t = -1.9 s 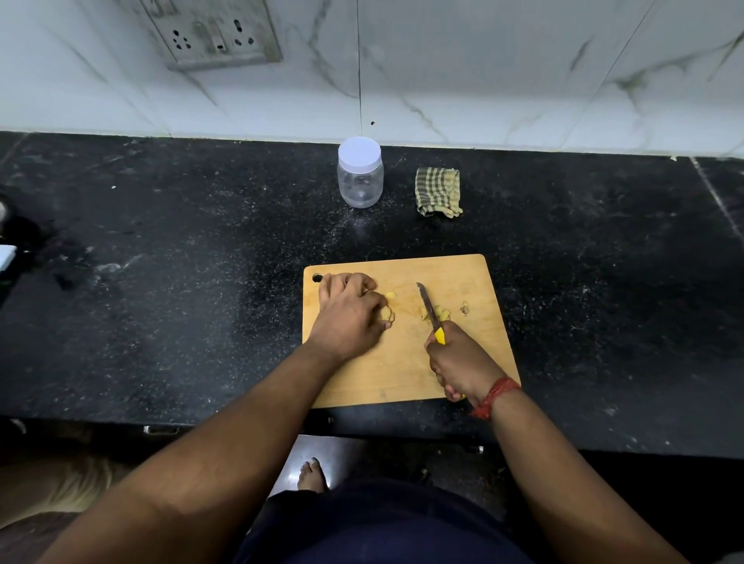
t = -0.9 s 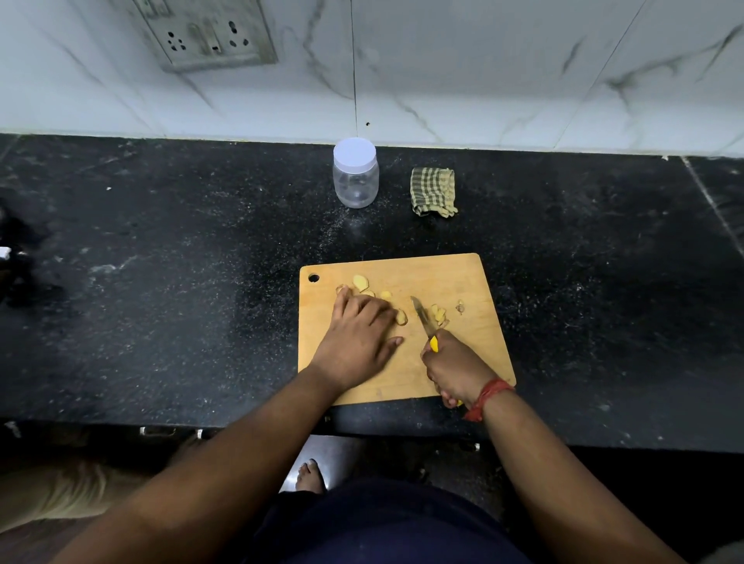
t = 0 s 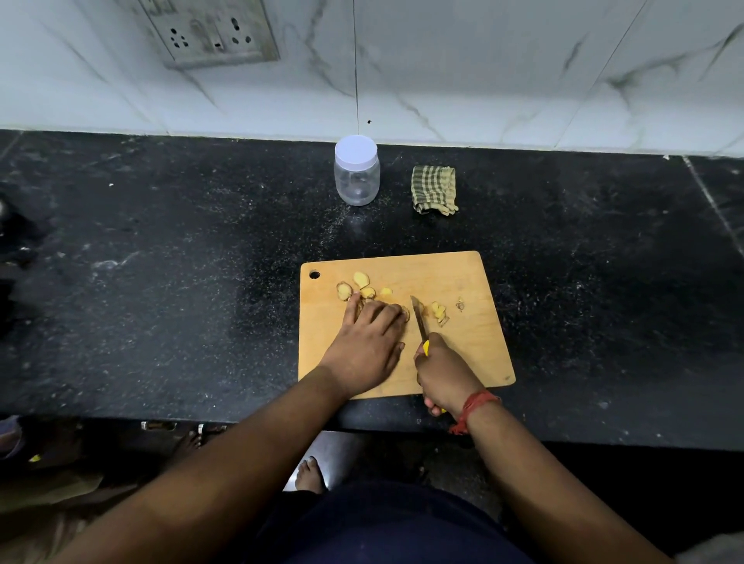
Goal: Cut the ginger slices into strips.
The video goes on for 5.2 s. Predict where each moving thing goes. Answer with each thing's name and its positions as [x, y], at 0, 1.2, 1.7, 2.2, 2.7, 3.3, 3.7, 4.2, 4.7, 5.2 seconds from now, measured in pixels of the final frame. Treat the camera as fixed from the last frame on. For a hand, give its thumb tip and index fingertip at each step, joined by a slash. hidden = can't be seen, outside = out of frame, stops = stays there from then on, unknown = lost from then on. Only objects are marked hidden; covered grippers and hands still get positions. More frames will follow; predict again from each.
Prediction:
yellow-handled knife: [425, 342] [416, 336] [419, 347] [417, 354] [435, 365] [416, 342] [414, 341] [415, 342] [416, 339] [414, 336]
right hand: [422, 353]/[415, 346] [418, 357]/[409, 342] [423, 374]/[408, 369] [424, 387]/[416, 365] [432, 379]/[422, 383] [416, 355]/[410, 346] [414, 356]/[408, 344] [413, 357]/[408, 349] [417, 360]/[412, 347] [418, 364]/[413, 342]

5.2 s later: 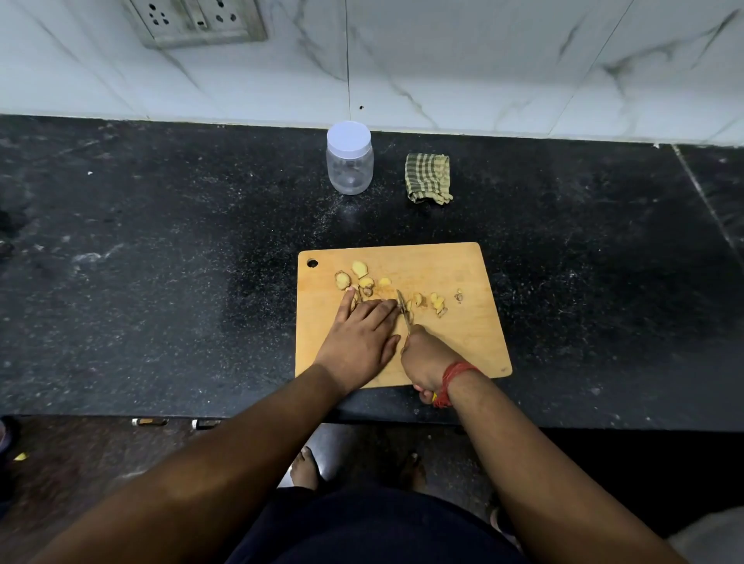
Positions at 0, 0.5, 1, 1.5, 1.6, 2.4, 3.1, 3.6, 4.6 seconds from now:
yellow-handled knife: [410, 327] [412, 336] [419, 347] [420, 344] [419, 347] [423, 354] [430, 364] [428, 370] [444, 341]
ginger slice: [403, 307] [403, 307] [410, 311] [412, 314] [412, 314] [415, 314] [417, 315] [416, 317] [422, 302]
left hand: [395, 335]/[395, 304] [397, 336]/[394, 306] [396, 339]/[399, 307] [396, 340]/[404, 312] stops
right hand: [414, 355]/[409, 333] [416, 364]/[406, 356] [422, 373]/[409, 364] [424, 370]/[411, 357] [420, 373]/[409, 357] [409, 376]/[413, 370] [415, 384]/[417, 383] [421, 381]/[420, 379] [434, 348]/[434, 351]

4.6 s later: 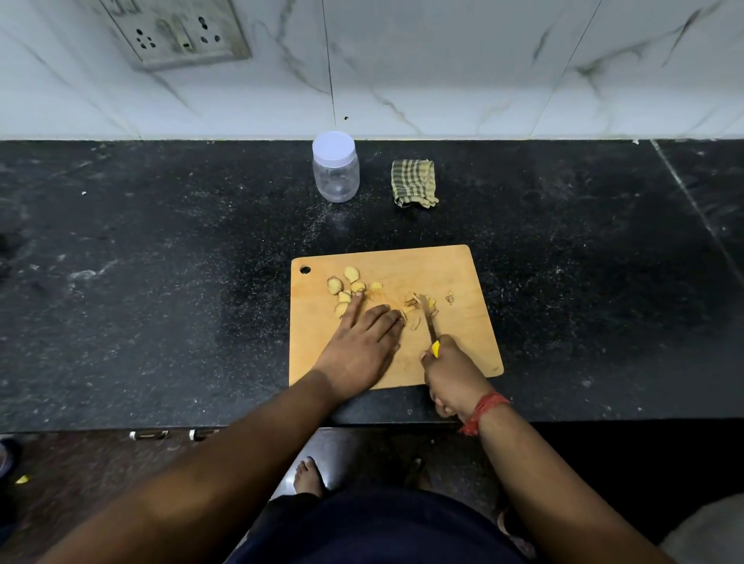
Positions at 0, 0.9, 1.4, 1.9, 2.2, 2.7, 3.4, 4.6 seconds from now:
yellow-handled knife: [434, 341] [427, 312] [415, 303] [411, 299] [410, 300] [409, 299] [405, 299] [427, 287]
left hand: [395, 344]/[398, 318] [338, 291]/[332, 274] [336, 283]/[333, 279] [323, 283]/[325, 272] [322, 281]/[322, 281] [346, 306]/[343, 288] [343, 289]/[347, 286] [385, 298]/[373, 299]
right hand: [424, 348]/[425, 351] [416, 319]/[415, 321] [404, 311]/[403, 314] [398, 307]/[399, 313] [396, 309]/[398, 314] [397, 309]/[400, 314] [391, 308]/[395, 314] [414, 296]/[416, 304]

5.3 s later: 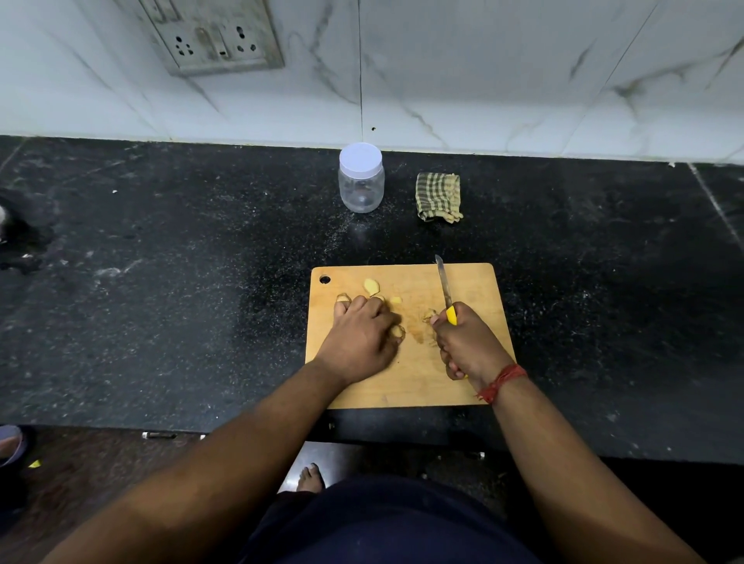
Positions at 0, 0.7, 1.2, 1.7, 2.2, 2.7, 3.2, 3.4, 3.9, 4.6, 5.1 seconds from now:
yellow-handled knife: [450, 308] [451, 311] [451, 315] [451, 314] [451, 314] [423, 338] [413, 340] [412, 345] [414, 356] [429, 354] [412, 348]
left hand: [398, 336]/[396, 314] [403, 329]/[395, 308] [385, 328]/[410, 307] [403, 327]/[407, 298] [399, 334]/[394, 308] [396, 355]/[398, 323] stops
right hand: [435, 316]/[436, 323] [434, 319]/[437, 327] [434, 323]/[438, 330] [435, 322]/[438, 329] [433, 320]/[436, 328] [419, 343]/[416, 331] [416, 358]/[413, 339] [414, 368]/[409, 344] [421, 385]/[407, 374] [428, 369]/[423, 361] [413, 365]/[408, 355]

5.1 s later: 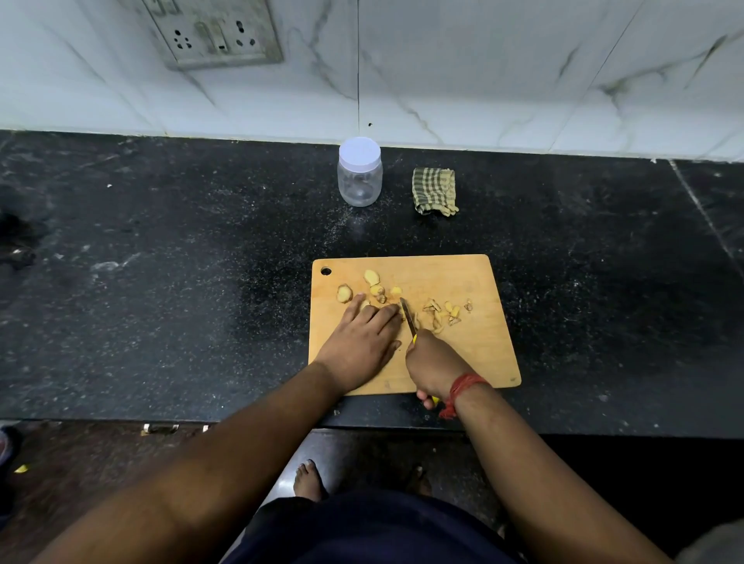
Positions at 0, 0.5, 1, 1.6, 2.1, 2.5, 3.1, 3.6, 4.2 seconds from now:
yellow-handled knife: [414, 335] [411, 335] [420, 362] [418, 340] [410, 333] [407, 332] [409, 337] [410, 346] [419, 353]
right hand: [415, 351]/[409, 343] [415, 361]/[403, 349] [426, 393]/[413, 391] [419, 356]/[412, 343] [412, 356]/[404, 335] [416, 366]/[403, 367] [415, 366]/[399, 356] [418, 376]/[401, 377] [425, 378]/[413, 373]

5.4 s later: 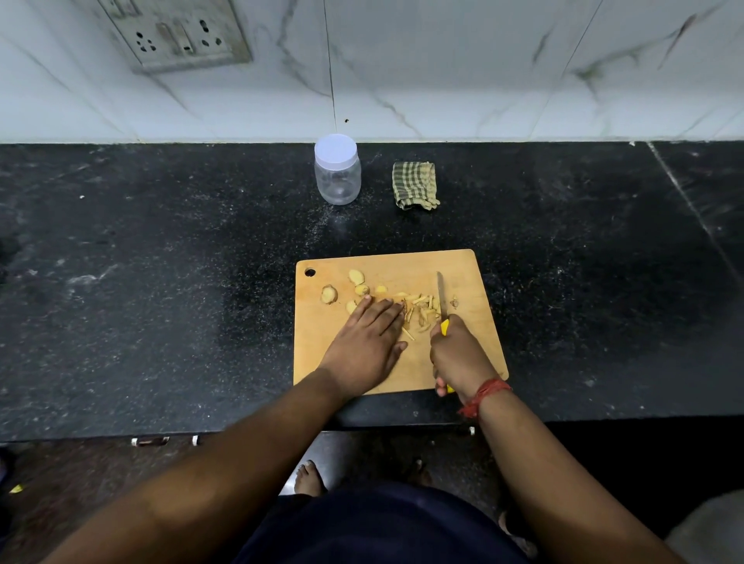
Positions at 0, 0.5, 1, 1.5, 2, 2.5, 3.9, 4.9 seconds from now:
yellow-handled knife: [444, 320] [450, 304] [447, 300] [450, 305] [446, 303] [430, 303] [427, 320] [403, 338]
left hand: [404, 342]/[400, 312] [405, 359]/[402, 333] [379, 297]/[378, 285] [381, 290]/[382, 284] [403, 301]/[398, 298] [352, 312]/[341, 299] [390, 324]/[381, 310] [387, 323]/[384, 325]
right hand: [437, 330]/[430, 328] [442, 317]/[434, 317] [440, 314]/[431, 314] [441, 316]/[433, 318] [435, 311]/[431, 317] [419, 311]/[414, 318] [416, 326]/[413, 323] [402, 354]/[396, 332]

